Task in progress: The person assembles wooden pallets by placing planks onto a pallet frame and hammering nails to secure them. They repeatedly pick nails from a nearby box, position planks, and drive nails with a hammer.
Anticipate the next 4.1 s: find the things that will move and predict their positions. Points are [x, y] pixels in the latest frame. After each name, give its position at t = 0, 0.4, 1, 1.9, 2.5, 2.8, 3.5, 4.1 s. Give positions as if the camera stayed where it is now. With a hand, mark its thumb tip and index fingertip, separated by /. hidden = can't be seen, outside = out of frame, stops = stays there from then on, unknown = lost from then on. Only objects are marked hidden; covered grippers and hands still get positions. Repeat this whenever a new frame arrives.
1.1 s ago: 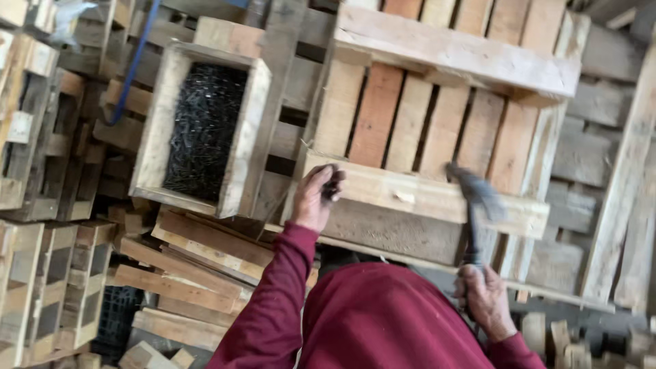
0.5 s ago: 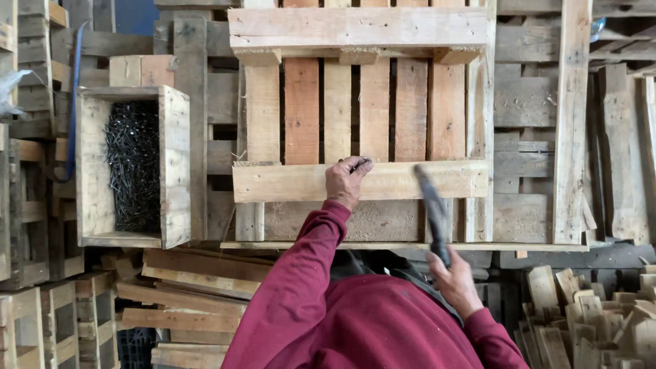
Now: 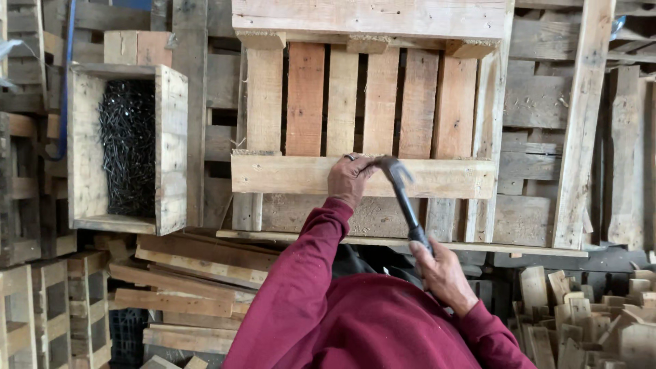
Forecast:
claw hammer with black grip: [408, 210] [536, 258] [431, 192] [414, 206] [409, 191] [403, 195] [397, 184] [425, 194]
handful of dark nails: [365, 167] [325, 125] [328, 123] [317, 172] [334, 165] [342, 171] [282, 129] [282, 127]
left hand: [375, 166]/[377, 158] [326, 117]/[329, 109] [330, 120]/[327, 119] [327, 168]/[330, 168] [346, 161]/[344, 157] [350, 164]/[349, 158] [284, 126]/[277, 122] [287, 132]/[290, 128]
right hand: [420, 246]/[418, 253] [440, 243]/[435, 243] [431, 228]/[424, 240] [417, 239]/[420, 238] [421, 230]/[421, 231] [415, 235]/[414, 233] [427, 222]/[423, 225] [425, 237]/[417, 246]

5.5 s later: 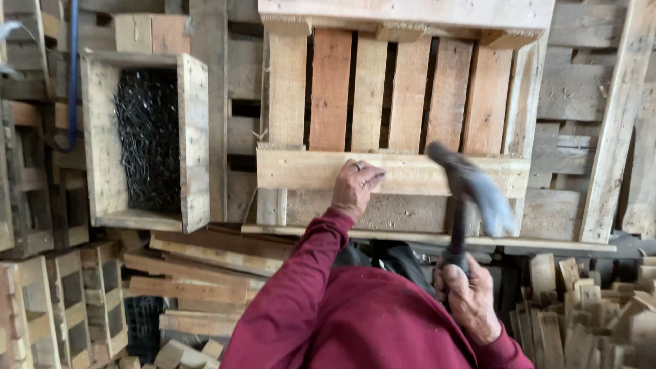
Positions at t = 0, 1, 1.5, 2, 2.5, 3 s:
claw hammer with black grip: [461, 215] [643, 257] [596, 254] [441, 221] [488, 195] [326, 111]
left hand: [383, 178]/[382, 174] [339, 126]/[335, 131] [340, 126]/[335, 126] [341, 128]/[339, 131] [325, 119]/[324, 110] [306, 133]/[301, 124]
right hand: [449, 268]/[440, 267] [605, 251]/[564, 238] [517, 276]/[483, 254] [435, 246]/[433, 251] [434, 203]/[434, 210] [343, 134]/[352, 132]

